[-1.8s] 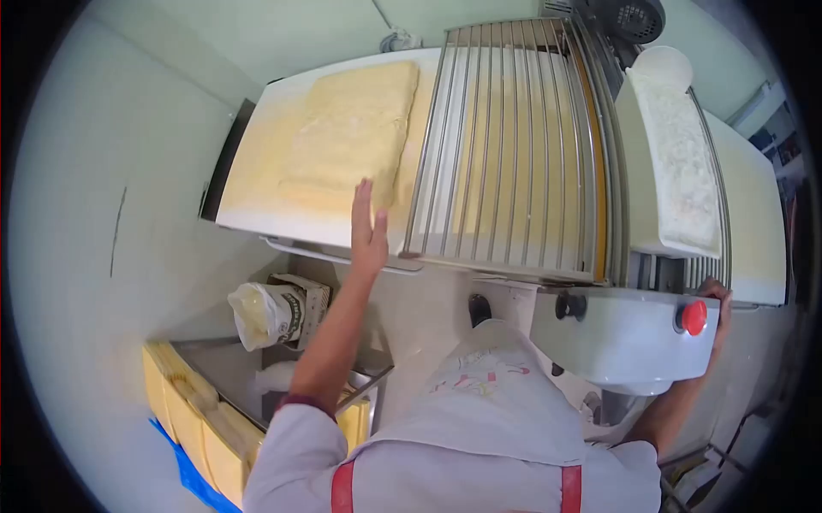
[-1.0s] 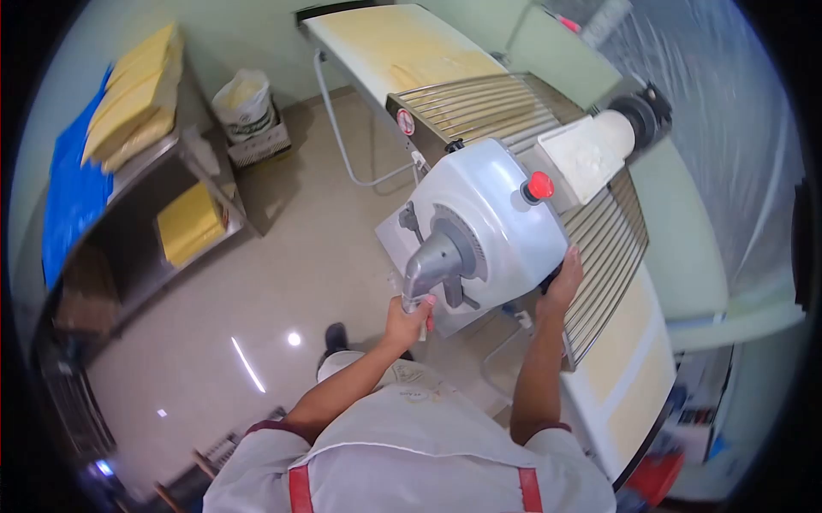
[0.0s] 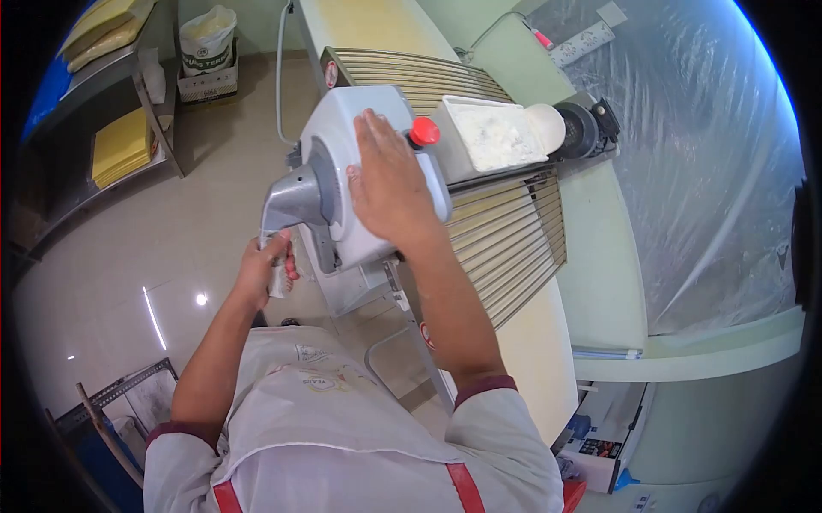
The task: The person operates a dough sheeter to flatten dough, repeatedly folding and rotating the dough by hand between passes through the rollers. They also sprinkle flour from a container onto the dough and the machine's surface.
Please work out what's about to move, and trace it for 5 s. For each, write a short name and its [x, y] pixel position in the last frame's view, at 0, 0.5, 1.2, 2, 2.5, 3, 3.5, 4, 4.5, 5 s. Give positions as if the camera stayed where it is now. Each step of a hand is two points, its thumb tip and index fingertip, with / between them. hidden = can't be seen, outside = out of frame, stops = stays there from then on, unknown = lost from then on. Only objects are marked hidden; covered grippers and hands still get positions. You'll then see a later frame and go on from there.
left hand: [286, 230]/[286, 250] [288, 229]/[284, 256] [285, 234]/[288, 238] [296, 221]/[288, 230] [288, 239]/[286, 244] [287, 232]/[285, 221] [297, 218]/[288, 220] [292, 221]/[283, 226] [290, 231]/[286, 228] [284, 224]/[274, 216]
right hand: [354, 168]/[368, 120] [330, 89]/[349, 92] [326, 70]/[341, 73] [413, 228]/[434, 193] [448, 220]/[444, 207] [448, 215]/[446, 204] [392, 201]/[412, 162] [339, 116]/[344, 82] [321, 91]/[339, 101] [323, 82]/[349, 92]

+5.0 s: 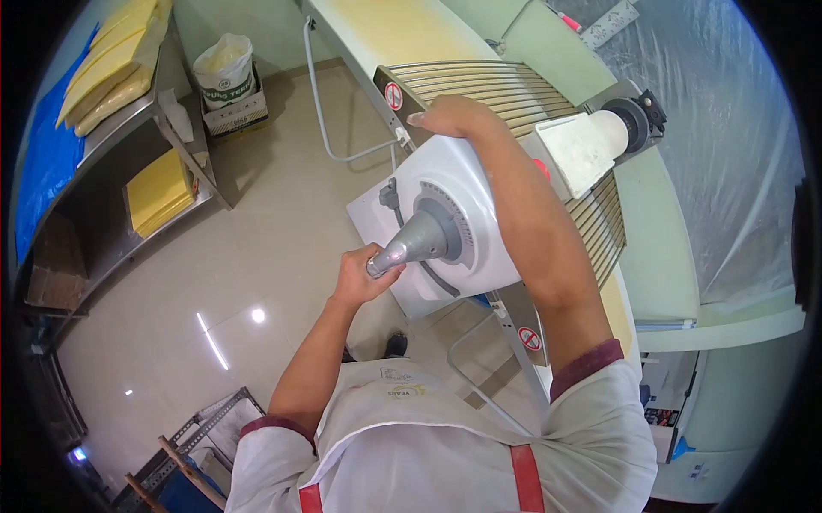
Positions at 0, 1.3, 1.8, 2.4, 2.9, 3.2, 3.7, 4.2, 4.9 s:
pale yellow dough sheet: hidden [589, 260] [459, 43] stops
gray metal lever handle of the dough sheeter: [405, 246] [382, 241] [413, 246] [408, 240] [402, 242] [404, 241] [404, 242] [400, 253] [400, 253]
left hand: [401, 268]/[386, 260] [392, 250]/[363, 228] [429, 258]/[392, 242] [424, 257]/[387, 244] [398, 262]/[385, 257] [401, 264]/[385, 256] [401, 263]/[383, 260] [454, 205]/[430, 167] [398, 87]/[409, 74]
right hand: [414, 119]/[436, 124] [568, 306]/[586, 292] [570, 318]/[580, 302] [553, 247]/[535, 233] [564, 245]/[543, 236] [563, 245]/[546, 232] [566, 131]/[573, 130] [650, 177]/[642, 188] [601, 398]/[600, 391]

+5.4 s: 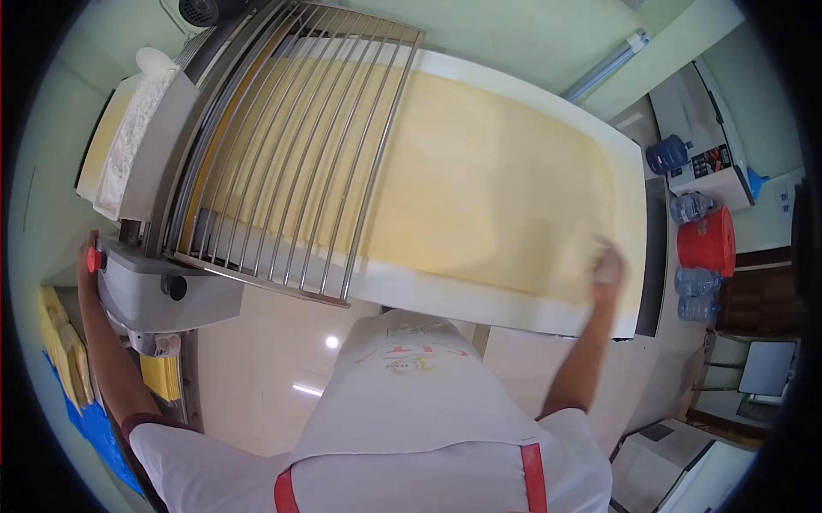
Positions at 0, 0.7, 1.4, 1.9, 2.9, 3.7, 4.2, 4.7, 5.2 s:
pale yellow dough sheet: [430, 182] [430, 182] [430, 182] [430, 182] [430, 182] [430, 182] [430, 182] [144, 138] [137, 135]
left hand: [95, 241]/[95, 230] [96, 252]/[95, 236] [98, 247]/[98, 238] [97, 305]/[103, 294] [162, 340]/[158, 336] [125, 309]/[126, 300] [103, 195]/[100, 182] [111, 152]/[114, 135] [99, 150]/[104, 153]
right hand: [610, 252]/[604, 244] [548, 163]/[574, 161] [518, 249]/[552, 236] [454, 242]/[488, 226] [372, 232]/[395, 212] [97, 283]/[111, 248] [124, 285]/[134, 274] [86, 181]/[87, 170] [94, 168]/[99, 157]

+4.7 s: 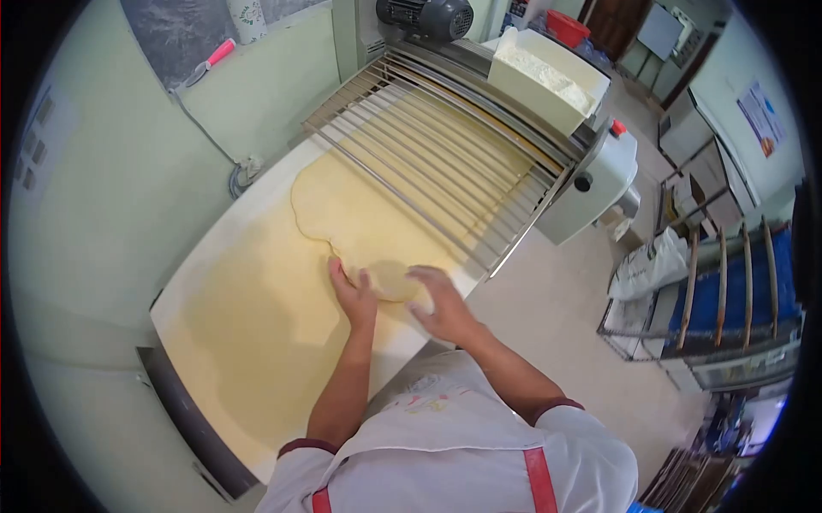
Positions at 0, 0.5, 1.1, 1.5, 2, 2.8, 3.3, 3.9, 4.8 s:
pale yellow dough sheet: [405, 199] [344, 249] [348, 230] [374, 230] [350, 254] [268, 339] [274, 355] [258, 379] [254, 369]
left hand: [361, 271]/[329, 261] [285, 345]/[296, 342] [182, 250]/[183, 254] [391, 151]/[371, 138] [366, 211]/[344, 189] [196, 320]/[182, 303] [220, 262]/[213, 258] [189, 279]/[186, 277] [173, 304]/[172, 310]
right hand: [412, 306]/[414, 273] [322, 358]/[309, 339] [308, 320]/[300, 302] [464, 191]/[471, 178] [588, 138]/[596, 127] [373, 322]/[380, 286] [290, 392]/[299, 378] [279, 429]/[284, 424] [249, 457]/[250, 444]

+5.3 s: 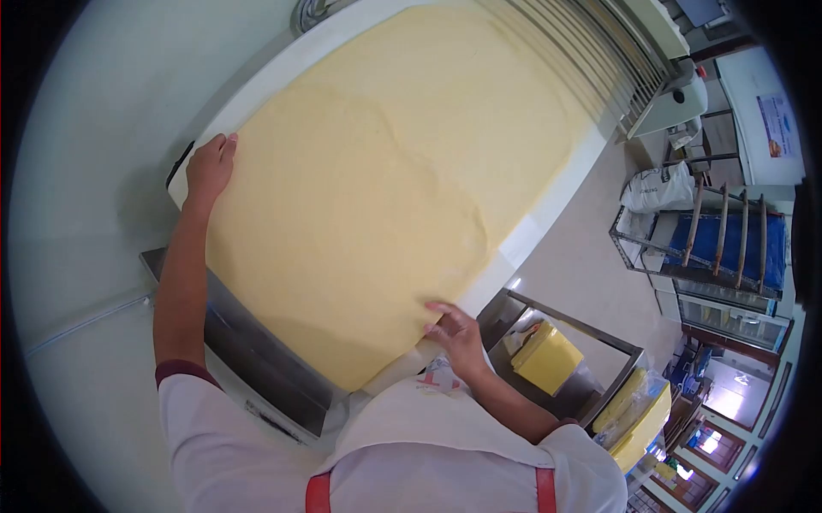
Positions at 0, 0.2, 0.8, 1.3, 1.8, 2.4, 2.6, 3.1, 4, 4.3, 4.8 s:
pale yellow dough sheet: [385, 192] [393, 195] [432, 142] [433, 131] [393, 189] [388, 190] [385, 193] [383, 191] [367, 188] [374, 191] [386, 187]
left hand: [233, 135]/[225, 151] [254, 112]/[246, 127] [337, 63]/[316, 45] [466, 10]/[459, 3] [375, 56]/[365, 56] [362, 54]/[350, 49] [359, 65]/[351, 67] [370, 82]/[359, 80] [450, 110]/[398, 88] [433, 113]/[394, 86] [432, 168]/[417, 138]
right hand: [421, 320]/[423, 305] [432, 314]/[434, 299] [570, 126]/[577, 109] [566, 108]/[558, 101] [518, 181]/[502, 167] [495, 188]/[483, 174] [490, 200]/[474, 182] [470, 152]/[453, 104] [378, 60]/[365, 31] [390, 65]/[378, 34] [527, 186]/[498, 154]

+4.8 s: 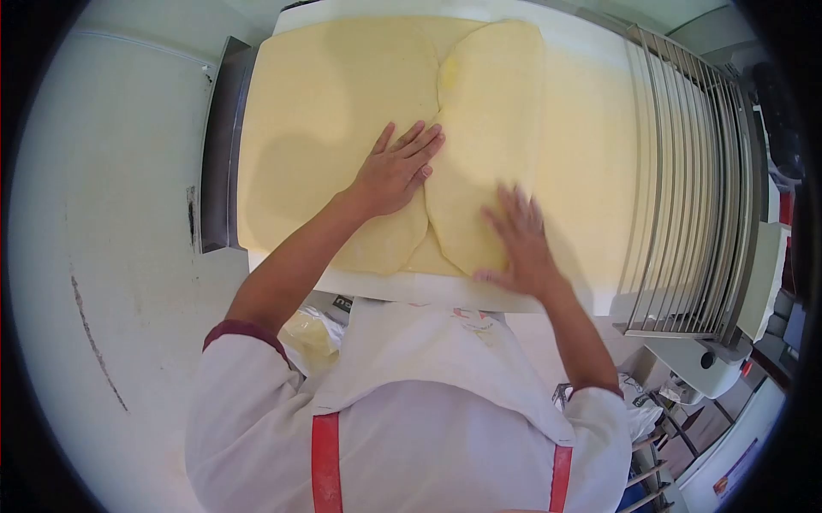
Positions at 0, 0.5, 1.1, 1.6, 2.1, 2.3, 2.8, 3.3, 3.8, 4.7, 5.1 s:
pale yellow dough sheet: [396, 147] [385, 151] [408, 146] [408, 146] [408, 146] [408, 146] [408, 146] [408, 146] [408, 146] [422, 145] [464, 143]
left hand: [425, 163]/[439, 131] [437, 199]/[447, 160] [419, 140]/[407, 105] [445, 147]/[441, 111] [458, 156]/[450, 116] [553, 91]/[544, 54] [540, 268]/[528, 226] [466, 168]/[438, 132] [297, 71]/[288, 44] [253, 178]/[265, 179] [300, 52]/[302, 49]
right hand: [481, 256]/[485, 207] [495, 283]/[496, 258] [544, 265]/[564, 238] [503, 168]/[529, 133] [706, 393]/[713, 381] [770, 367]/[772, 358] [755, 331]/[749, 334] [761, 338]/[761, 332] [730, 375]/[740, 367] [268, 242]/[263, 216] [344, 259]/[346, 221]

